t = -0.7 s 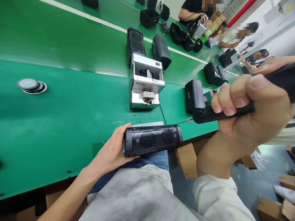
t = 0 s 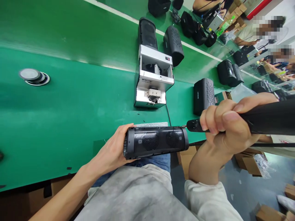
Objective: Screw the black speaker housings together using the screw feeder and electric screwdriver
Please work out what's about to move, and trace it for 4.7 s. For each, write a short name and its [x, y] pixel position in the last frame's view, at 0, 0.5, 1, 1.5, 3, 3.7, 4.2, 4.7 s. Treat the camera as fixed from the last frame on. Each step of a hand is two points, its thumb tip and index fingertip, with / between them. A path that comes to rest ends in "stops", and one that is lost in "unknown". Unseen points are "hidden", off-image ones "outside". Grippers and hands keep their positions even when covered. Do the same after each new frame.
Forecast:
black electric screwdriver: [254, 120] hidden [281, 6] hidden hidden hidden [288, 114] [280, 110]
black speaker housing: [156, 141] [158, 141] [157, 142] [157, 142] [157, 141] [155, 141] [146, 144] [151, 140]

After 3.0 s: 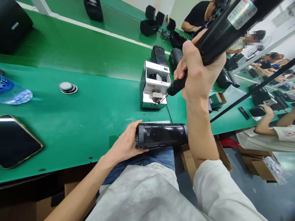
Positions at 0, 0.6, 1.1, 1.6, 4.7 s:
black electric screwdriver: [214, 42] [277, 96] [247, 98] [243, 96] [264, 77]
black speaker housing: [162, 136] [160, 136] [153, 139] [156, 135] [163, 135]
right hand: [189, 28]/[191, 51] [269, 86]/[289, 77] [216, 95]/[221, 98] [215, 96]/[217, 99] unknown

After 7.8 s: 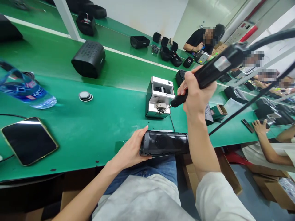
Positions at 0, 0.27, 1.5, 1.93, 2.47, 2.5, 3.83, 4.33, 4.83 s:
black electric screwdriver: [210, 72] [216, 69] hidden hidden [237, 81] [232, 80] hidden [201, 156] [266, 148]
right hand: [190, 65]/[194, 74] [196, 60]/[197, 75] unknown

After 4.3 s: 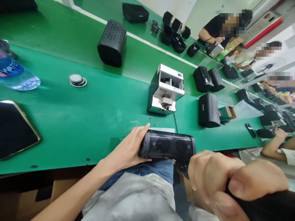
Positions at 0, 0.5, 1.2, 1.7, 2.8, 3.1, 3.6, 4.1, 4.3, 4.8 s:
black electric screwdriver: [240, 196] hidden [255, 52] hidden [258, 188] [292, 195] [294, 51] outside [253, 44] outside

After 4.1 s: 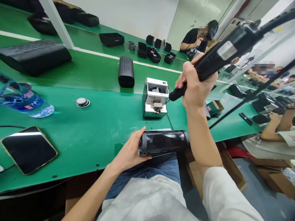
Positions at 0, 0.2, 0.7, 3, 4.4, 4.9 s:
black electric screwdriver: [211, 61] [194, 58] [239, 76] [259, 149] [192, 134] [188, 133]
black speaker housing: [164, 142] [163, 143] [163, 142] [154, 144] [117, 66] [131, 74]
left hand: [148, 155]/[145, 127] [148, 154]/[145, 127] [148, 153]/[144, 126] [142, 151]/[141, 130] [121, 76]/[99, 65] [202, 107]/[194, 102]
right hand: [185, 57]/[188, 69] [175, 55]/[178, 65] [211, 70]/[212, 78] [226, 141]/[228, 143] [197, 126]/[190, 126] [192, 124]/[188, 125]

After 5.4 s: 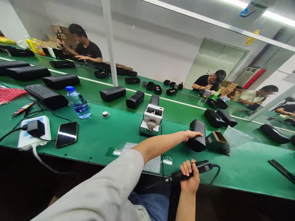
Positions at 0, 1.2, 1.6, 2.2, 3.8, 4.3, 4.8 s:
black electric screwdriver: [191, 171] [178, 167] [173, 165] [173, 167] [179, 156] stops
black speaker housing: [197, 135] [148, 156] [147, 156] [149, 158] [148, 151] [145, 148] [152, 152]
left hand: [209, 133]/[205, 133] [139, 163]/[150, 144] [137, 157]/[148, 145] [137, 167]/[147, 147] [134, 152]/[141, 132] [131, 157]/[136, 134] [132, 144]/[134, 136]
right hand: [194, 161]/[192, 163] [162, 166]/[170, 157] [160, 167]/[167, 164] [162, 161]/[166, 160] [167, 150]/[172, 149] unknown

